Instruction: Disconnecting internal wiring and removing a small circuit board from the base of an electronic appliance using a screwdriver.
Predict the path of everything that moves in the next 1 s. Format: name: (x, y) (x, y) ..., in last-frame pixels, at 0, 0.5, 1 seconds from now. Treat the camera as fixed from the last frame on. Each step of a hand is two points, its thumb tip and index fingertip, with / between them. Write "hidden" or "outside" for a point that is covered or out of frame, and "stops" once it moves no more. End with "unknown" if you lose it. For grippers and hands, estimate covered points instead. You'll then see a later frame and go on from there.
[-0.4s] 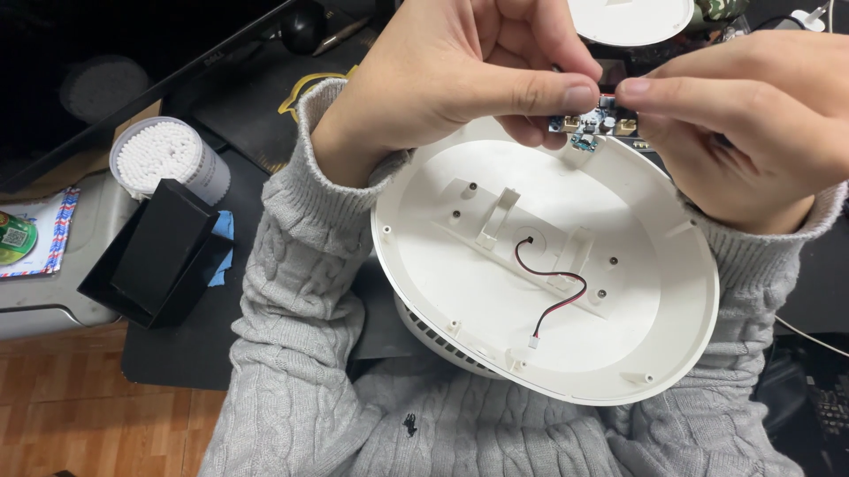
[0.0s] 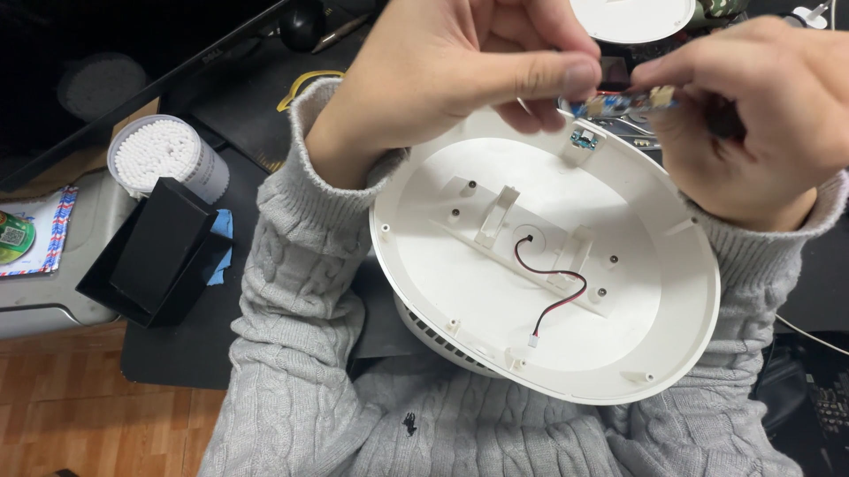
red and black screwdriver: (723, 119) (699, 19) (673, 20)
left hand: (592, 72)/(589, 67) (529, 100)/(511, 88) (522, 111)/(503, 91)
right hand: (661, 67)/(654, 64) outside/(698, 51) outside/(676, 46)

